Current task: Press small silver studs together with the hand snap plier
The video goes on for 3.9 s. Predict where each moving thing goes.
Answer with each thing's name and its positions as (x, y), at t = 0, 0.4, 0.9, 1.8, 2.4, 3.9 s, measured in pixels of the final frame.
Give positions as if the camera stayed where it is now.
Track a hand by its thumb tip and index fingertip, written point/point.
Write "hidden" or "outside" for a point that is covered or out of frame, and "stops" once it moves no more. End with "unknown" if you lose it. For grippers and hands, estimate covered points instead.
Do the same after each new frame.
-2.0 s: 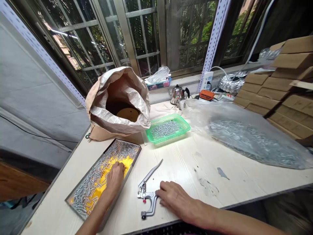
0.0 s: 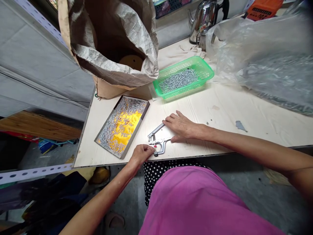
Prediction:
silver hand snap plier: (159, 142) (161, 142) (162, 144) (170, 141) (174, 137) (165, 142)
left hand: (156, 149)/(153, 153) (159, 152)/(156, 154) (159, 152)/(157, 157) (174, 146)/(174, 131) (177, 138)/(173, 139) (165, 145)/(166, 139)
right hand: (171, 141)/(164, 125) (170, 127)/(168, 125) (178, 145)/(165, 127) (179, 148)/(170, 128) (178, 137)/(181, 139) (143, 115)/(142, 118)

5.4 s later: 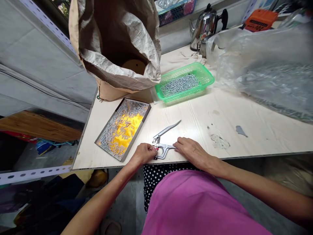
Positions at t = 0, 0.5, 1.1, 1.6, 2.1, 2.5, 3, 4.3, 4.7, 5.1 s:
silver hand snap plier: (163, 145) (163, 144) (164, 146) (163, 147) (163, 147) (164, 147) (164, 147) (172, 137) (171, 138) (160, 143)
left hand: (158, 152)/(156, 156) (157, 152)/(153, 154) (162, 155)/(155, 159) (162, 156)/(155, 159) (161, 156)/(156, 159) (162, 156)/(156, 159) (163, 155)/(156, 161) (174, 141)/(169, 139) (175, 144)/(172, 131) (194, 160)/(188, 146)
right hand: (176, 149)/(177, 150) (177, 148)/(178, 151) (176, 151)/(173, 142) (178, 151)/(170, 130) (179, 151)/(171, 134) (178, 151)/(172, 132) (178, 151)/(172, 137) (177, 137)/(178, 139) (177, 139)/(175, 129) (172, 122)/(174, 121)

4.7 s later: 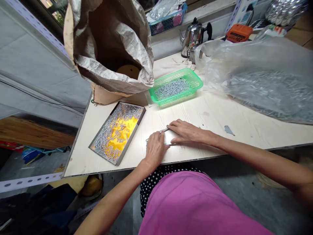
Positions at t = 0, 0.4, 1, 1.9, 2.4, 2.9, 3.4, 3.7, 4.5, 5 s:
silver hand snap plier: (165, 140) (154, 145) (153, 139) (153, 150) (154, 147) (156, 147) (156, 147) (156, 147) (156, 148) (166, 142)
left hand: (169, 145)/(165, 133) (187, 160)/(181, 146) (187, 163)/(178, 152) (125, 137)/(125, 142) (141, 143)/(141, 146) (153, 152)/(150, 158) (155, 155)/(148, 163) (156, 157)/(150, 163) (151, 155)/(149, 160) (169, 151)/(168, 134)
right hand: (171, 140)/(168, 131) (166, 124)/(167, 124) (148, 157)/(150, 160) (162, 130)/(161, 130) (169, 147)/(168, 148) (171, 147)/(171, 149) (172, 149)/(171, 150) (170, 152)/(162, 132) (169, 150)/(167, 139) (174, 151)/(169, 134)

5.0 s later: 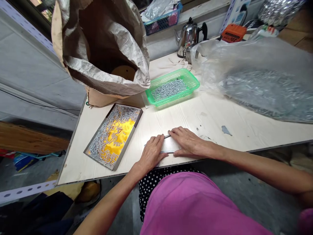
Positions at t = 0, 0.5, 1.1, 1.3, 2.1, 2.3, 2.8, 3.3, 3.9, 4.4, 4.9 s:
silver hand snap plier: (164, 145) (167, 143) (152, 151) (153, 154) (151, 142) (138, 156) (138, 156) (152, 152) (154, 152) stops
left hand: (168, 154)/(167, 136) (170, 146)/(166, 147) (178, 160)/(174, 147) (183, 166)/(178, 152) (188, 172)/(179, 160) (168, 161)/(165, 148) (122, 139)/(125, 139) (142, 150)/(142, 152) (153, 157)/(149, 163) (152, 161)/(151, 164) (152, 161)/(150, 164)
right hand: (173, 153)/(167, 137) (171, 144)/(174, 144) (169, 139)/(167, 136) (165, 132)/(167, 132) (139, 162)/(142, 163) (141, 127)/(139, 129) (159, 118)/(156, 118) (168, 155)/(167, 155) (169, 154)/(171, 157) (169, 155)/(171, 157) (171, 157)/(160, 134)

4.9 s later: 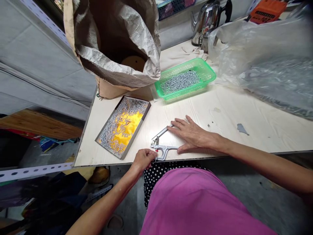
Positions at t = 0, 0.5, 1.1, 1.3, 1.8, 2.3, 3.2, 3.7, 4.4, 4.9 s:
silver hand snap plier: (161, 146) (162, 146) (172, 144) (173, 143) (174, 138) (174, 140) (156, 156) (156, 138) (154, 149) (156, 146)
left hand: (158, 153)/(156, 156) (160, 152)/(156, 157) (174, 149)/(175, 135) (176, 149)/(177, 133) (176, 143)/(173, 139) (176, 145)/(173, 138) (189, 165)/(183, 151) (175, 182)/(175, 177) (123, 132)/(123, 133) (127, 129)/(129, 131)
right hand: (177, 152)/(167, 128) (177, 149)/(168, 131) (177, 149)/(167, 131) (181, 151)/(173, 131) (180, 140)/(181, 138) (179, 142)/(179, 137) (154, 151)/(154, 151) (144, 153)/(146, 154) (166, 122)/(164, 121) (172, 146)/(170, 148)

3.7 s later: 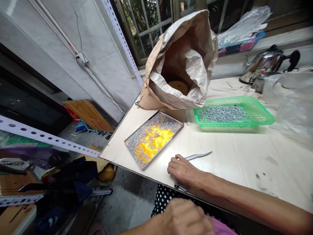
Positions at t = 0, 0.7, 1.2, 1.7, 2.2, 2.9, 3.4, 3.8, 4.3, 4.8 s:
silver hand snap plier: (188, 161) (185, 173) (188, 171) (190, 171) (189, 171) (190, 172) (191, 172) (205, 177) (206, 173) (187, 168)
left hand: (210, 229)/(209, 222) (153, 141)/(151, 142) (159, 141)/(160, 143) (182, 174)/(179, 175) (183, 179)/(179, 182) (184, 179)/(179, 182) (190, 180)/(188, 173) (205, 186)/(209, 167) (209, 178)/(201, 173) (209, 191)/(209, 176)
right hand: (170, 172)/(172, 174) (207, 150)/(204, 148) (206, 179)/(203, 180) (205, 183)/(202, 181) (206, 184)/(202, 182) (205, 181)/(200, 158) (207, 180)/(199, 162) (213, 188)/(209, 168) (207, 172)/(210, 176) (212, 175)/(210, 168)

